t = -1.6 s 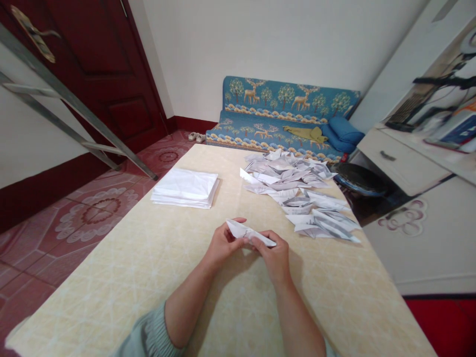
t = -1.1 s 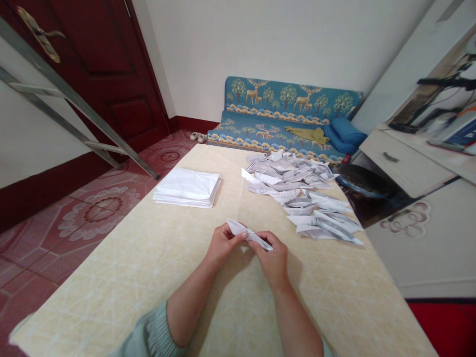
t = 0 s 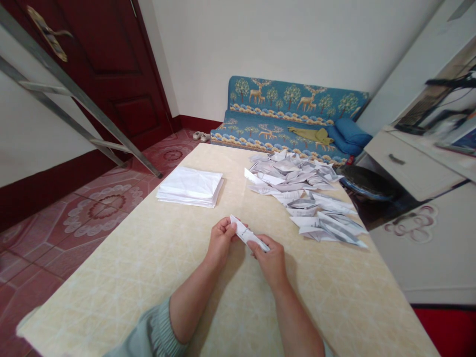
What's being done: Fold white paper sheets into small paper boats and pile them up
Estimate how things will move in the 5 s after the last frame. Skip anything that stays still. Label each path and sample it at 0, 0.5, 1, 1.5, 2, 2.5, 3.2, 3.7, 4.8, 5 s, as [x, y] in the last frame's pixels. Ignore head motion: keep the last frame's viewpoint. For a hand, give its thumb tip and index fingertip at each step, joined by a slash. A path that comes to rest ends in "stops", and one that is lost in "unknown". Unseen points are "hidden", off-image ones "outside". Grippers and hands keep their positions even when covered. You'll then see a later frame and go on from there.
folded white paper boat: [248, 234] [248, 236] [251, 234] [245, 236] [245, 236] [254, 233] [258, 238] [266, 228] [248, 236] [244, 235]
left hand: [238, 223]/[239, 224] [250, 235]/[247, 231] [253, 237]/[246, 230] [235, 221]/[236, 231] [224, 217]/[231, 238] [251, 232]/[251, 242] [245, 231]/[240, 246] [230, 219]/[235, 218] [250, 235]/[246, 217] [246, 231]/[243, 219]
right hand: [250, 243]/[248, 243] [249, 246]/[251, 243] [258, 236]/[261, 238] [263, 238]/[260, 251] [264, 238]/[265, 253] [251, 241]/[252, 235] [270, 236]/[269, 252] [275, 235]/[266, 245] [255, 239]/[251, 234] [254, 239]/[250, 234]

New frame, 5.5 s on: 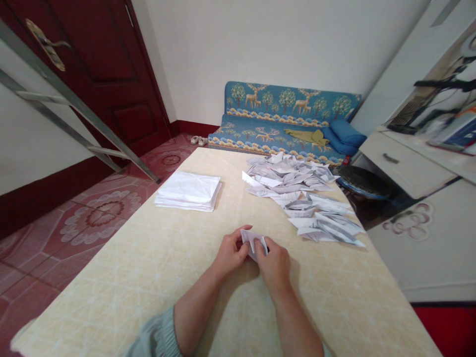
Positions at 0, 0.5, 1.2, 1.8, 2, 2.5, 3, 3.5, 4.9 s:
folded white paper boat: [252, 243] [243, 241] [245, 237] [245, 241] [244, 242] [252, 221] [259, 192] [259, 193] hidden
left hand: [251, 243]/[253, 229] [234, 233]/[238, 231] [248, 238]/[245, 236] [237, 228]/[235, 231] [231, 224]/[232, 227] [230, 223]/[231, 221] [230, 222]/[232, 220] [231, 223]/[233, 220] [205, 203]/[207, 201]
right hand: [258, 241]/[258, 247] [253, 243]/[252, 244] [254, 241]/[250, 247] [253, 246]/[252, 250] [254, 246]/[251, 250] [270, 229]/[268, 222] [272, 198]/[269, 194] [248, 225]/[248, 213] unknown

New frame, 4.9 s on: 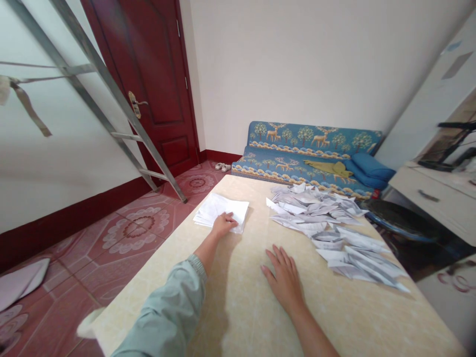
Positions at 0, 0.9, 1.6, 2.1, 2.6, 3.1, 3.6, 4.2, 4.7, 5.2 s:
white paper sheet with grey print: [225, 210] [278, 264] [271, 251] [271, 253] [271, 254] [276, 300] [284, 304] [280, 312] [276, 286] [285, 295]
stack of white paper sheets: [219, 214] [219, 214] [221, 211] [209, 222] [203, 231] [194, 244] stops
left hand: [236, 225]/[238, 223] [272, 259]/[273, 260] [231, 231]/[241, 220] [235, 234]/[234, 232] unknown

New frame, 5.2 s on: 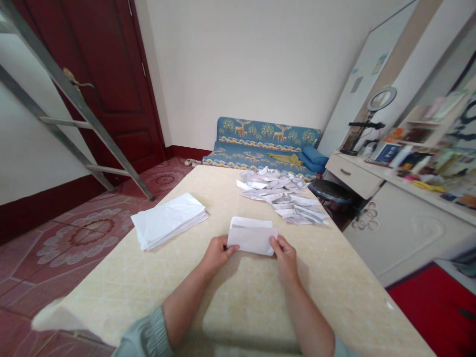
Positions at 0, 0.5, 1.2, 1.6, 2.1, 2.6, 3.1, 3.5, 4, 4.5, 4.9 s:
white paper sheet with grey print: [251, 237] [251, 237] [246, 228] [248, 233] [247, 229] [250, 228] [250, 229] [251, 230] [250, 232] [249, 237] [247, 244]
left hand: [240, 248]/[238, 251] [240, 235]/[239, 241] [238, 232]/[241, 231] [237, 224]/[236, 229] [233, 218]/[235, 224] [234, 218]/[236, 220] [235, 220]/[235, 221] [235, 220]/[235, 223] [235, 219]/[234, 224] [233, 218]/[227, 221] [230, 229]/[233, 227]
right hand: [271, 241]/[268, 243] [263, 235]/[262, 235] [259, 236]/[255, 232] [265, 227]/[264, 234] [263, 226]/[266, 236] [271, 223]/[271, 229] [270, 224]/[272, 229] [270, 224]/[272, 229] [268, 225]/[272, 230] [266, 226]/[272, 229] [262, 233]/[265, 226]

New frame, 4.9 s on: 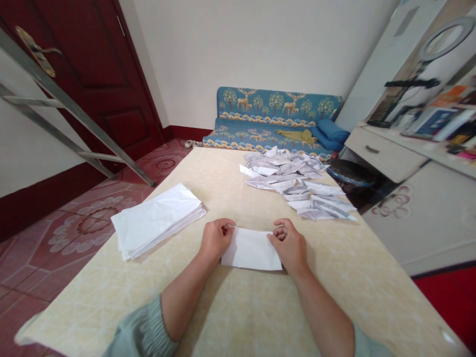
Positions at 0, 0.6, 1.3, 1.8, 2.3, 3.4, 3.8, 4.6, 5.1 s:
white paper sheet with grey print: [252, 249] [252, 248] [257, 249] [264, 249] [271, 248] [239, 217] [253, 223] [247, 225] [247, 220]
left hand: [232, 229]/[235, 227] [230, 229]/[235, 228] [247, 232]/[246, 233] unknown

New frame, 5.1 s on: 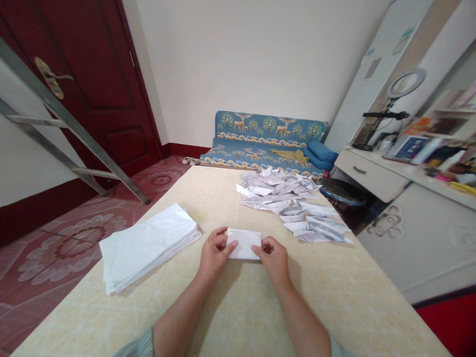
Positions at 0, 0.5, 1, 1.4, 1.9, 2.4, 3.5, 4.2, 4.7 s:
white paper sheet with grey print: [244, 244] [246, 250] [243, 249] [245, 249] [245, 249] [245, 252] [248, 264] [244, 257] [259, 262]
left hand: [236, 242]/[235, 246] [237, 243]/[238, 248] [231, 239]/[235, 240] [232, 240]/[236, 238] [232, 240]/[233, 240] [232, 240]/[231, 246] [236, 257]/[247, 257] [246, 260]/[247, 255] unknown
right hand: [254, 247]/[260, 252] [260, 242]/[258, 243] [261, 241]/[259, 239] [263, 240]/[264, 239] [264, 240]/[265, 241] [263, 241]/[269, 242] [263, 252]/[259, 251] [241, 248]/[247, 231] [232, 262]/[242, 233]

